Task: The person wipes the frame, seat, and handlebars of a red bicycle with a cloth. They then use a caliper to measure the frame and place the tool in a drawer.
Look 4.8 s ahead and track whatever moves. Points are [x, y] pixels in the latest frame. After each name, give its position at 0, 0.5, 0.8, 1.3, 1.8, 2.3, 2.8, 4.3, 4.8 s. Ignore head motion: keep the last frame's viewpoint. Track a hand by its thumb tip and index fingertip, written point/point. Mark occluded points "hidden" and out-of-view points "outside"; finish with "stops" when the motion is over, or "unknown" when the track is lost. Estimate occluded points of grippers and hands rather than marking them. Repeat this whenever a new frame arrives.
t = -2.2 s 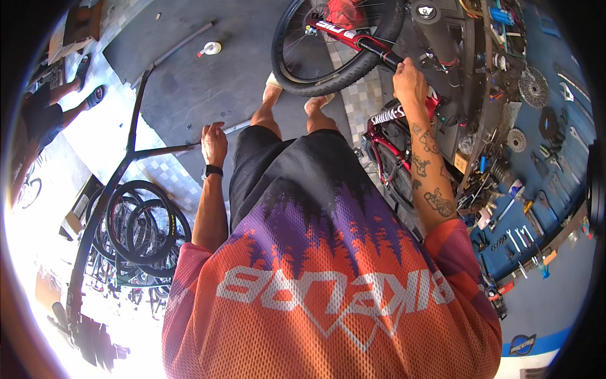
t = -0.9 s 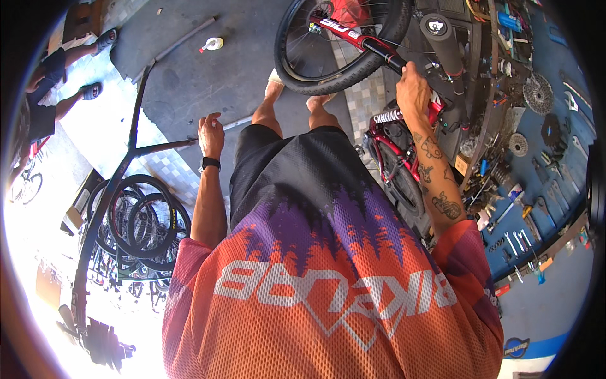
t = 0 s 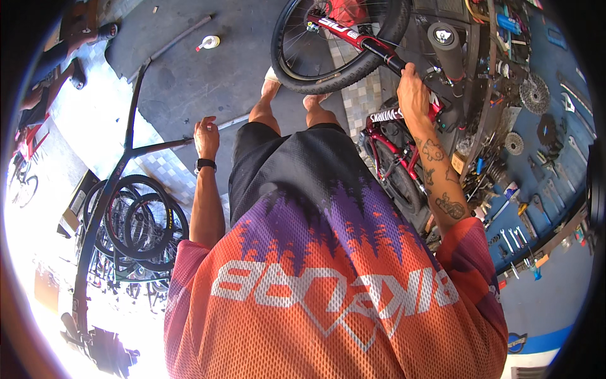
red mountain bicycle: [398, 114] [396, 115] [396, 116] [394, 113] [406, 127] stops
small white bottle with red nozzle: [210, 43] [210, 43] [210, 43] [210, 43] [210, 43] [212, 49] [358, 141] hidden hidden
left hand: [211, 125]/[213, 117] [220, 119]/[221, 112] [220, 115]/[221, 107] [226, 121]/[227, 114] [218, 79]/[220, 75] [222, 59]/[222, 59] [329, 161]/[333, 156] [479, 183]/[488, 167] [472, 179]/[483, 165]
right hand: [404, 72]/[408, 68] [402, 72]/[407, 66] [402, 69]/[406, 65] [402, 75]/[400, 78] [346, 190]/[352, 188] [287, 107]/[303, 108] [343, 179]/[364, 152] unknown

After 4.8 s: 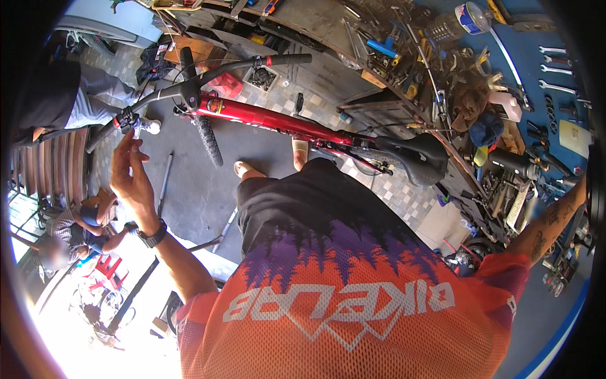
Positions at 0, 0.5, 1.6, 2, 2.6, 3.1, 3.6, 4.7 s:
red mountain bicycle: [270, 119] [262, 113] [279, 146] [274, 170] [251, 191] [259, 186] [267, 193] [249, 191]
left hand: [133, 146]/[131, 131] [113, 131]/[107, 118] [141, 189]/[130, 178] [167, 237]/[153, 234] [170, 255]/[157, 257] [165, 252]/[151, 253] [165, 254]/[154, 254] [164, 238]/[156, 243]

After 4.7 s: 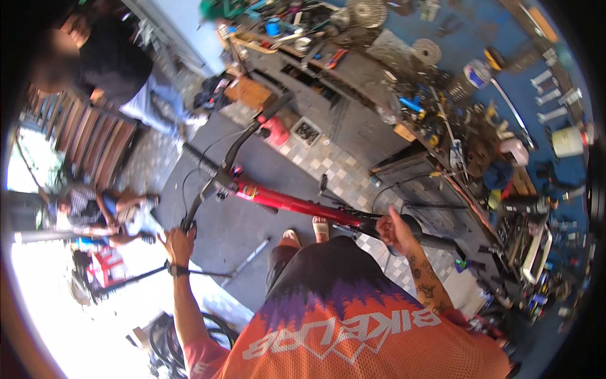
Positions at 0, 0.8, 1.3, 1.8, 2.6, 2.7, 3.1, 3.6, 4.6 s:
red mountain bicycle: [292, 204] [245, 228] [245, 228] [245, 228] [280, 229] [281, 229] [281, 238] [287, 232] [242, 233]
beige cloth with turquoise trim: hidden [75, 285] [66, 267] [279, 203] [393, 261] [393, 260] [387, 267] [381, 264] [226, 165]
left hand: [192, 231]/[181, 234] [157, 247]/[154, 242] [58, 269]/[56, 269] [195, 190]/[210, 187] [192, 267]/[180, 262] [192, 266]/[179, 260] [194, 269]/[180, 268] [193, 260]/[183, 265] [183, 253]/[171, 256]
right hand: [393, 206]/[381, 226] [367, 177]/[369, 183] [364, 157]/[364, 161] [316, 194]/[301, 178] [351, 250]/[355, 239] [351, 250]/[354, 237] [346, 260]/[350, 245] [357, 243]/[362, 246] [218, 164]/[217, 146]

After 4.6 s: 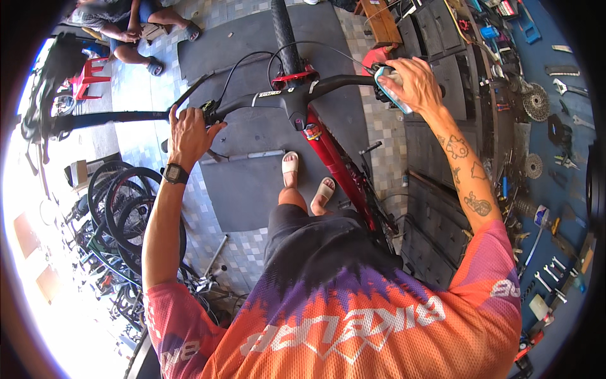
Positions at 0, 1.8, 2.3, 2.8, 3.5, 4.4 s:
red mountain bicycle: [333, 161] [298, 99] [296, 96] [281, 91] [293, 110] [290, 106]
beige cloth with turquoise trim: [389, 88] hidden [359, 2] [339, 3] hidden hidden
left hand: [221, 124]/[199, 116] [188, 51]/[173, 50] [189, 43]/[175, 38] [185, 52]/[171, 50] [190, 58]/[175, 46] [189, 57]/[171, 53]
right hand: [380, 77]/[390, 58] outside [351, 1]/[373, 4] outside outside outside

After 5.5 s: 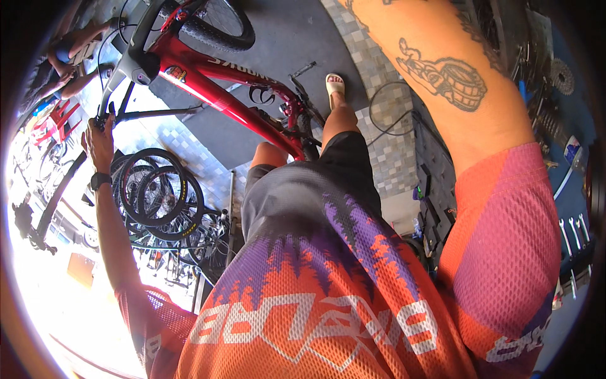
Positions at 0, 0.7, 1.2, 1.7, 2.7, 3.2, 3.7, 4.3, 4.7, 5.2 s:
red mountain bicycle: [230, 104] [224, 110] [216, 112] [212, 113] [222, 108] [221, 110] [222, 111] [210, 121] [200, 131] [210, 119]
beige cloth with turquoise trim: hidden hidden hidden hidden hidden hidden hidden [218, 11] [203, 42] outside
left hand: [111, 115]/[98, 121] [112, 117]/[101, 123] [116, 114]/[102, 117] [116, 114]/[103, 118] [111, 117]/[97, 122] [112, 117]/[100, 122] [114, 117]/[100, 123] [113, 119]/[97, 118] [103, 109]/[87, 105] [95, 96]/[81, 100]
right hand: outside outside outside outside outside outside outside [174, 5]/outside [188, 38]/[212, 5] outside

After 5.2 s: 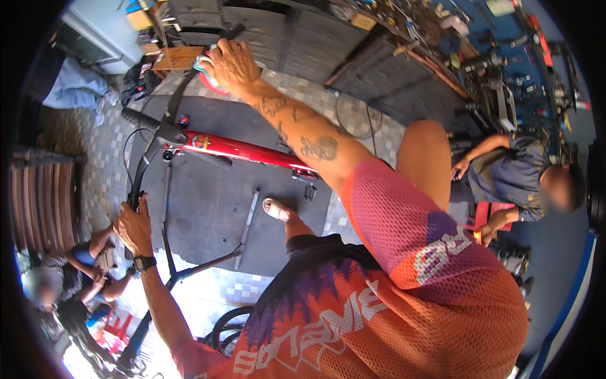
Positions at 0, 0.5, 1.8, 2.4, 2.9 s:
red mountain bicycle: [248, 153] [292, 162] [234, 143] [203, 127] [201, 140]
beige cloth with turquoise trim: [205, 68] [386, 166] [336, 144] [283, 121] [350, 180]
left hand: [144, 196]/[129, 212] [140, 182]/[125, 205] [122, 212]/[111, 228] [202, 140]/[210, 137] [188, 122]/[203, 122]
right hand: [201, 68]/[215, 56] [407, 159]/[405, 168] [344, 132]/[341, 142] [288, 106]/[291, 118] [350, 176]/[347, 181]

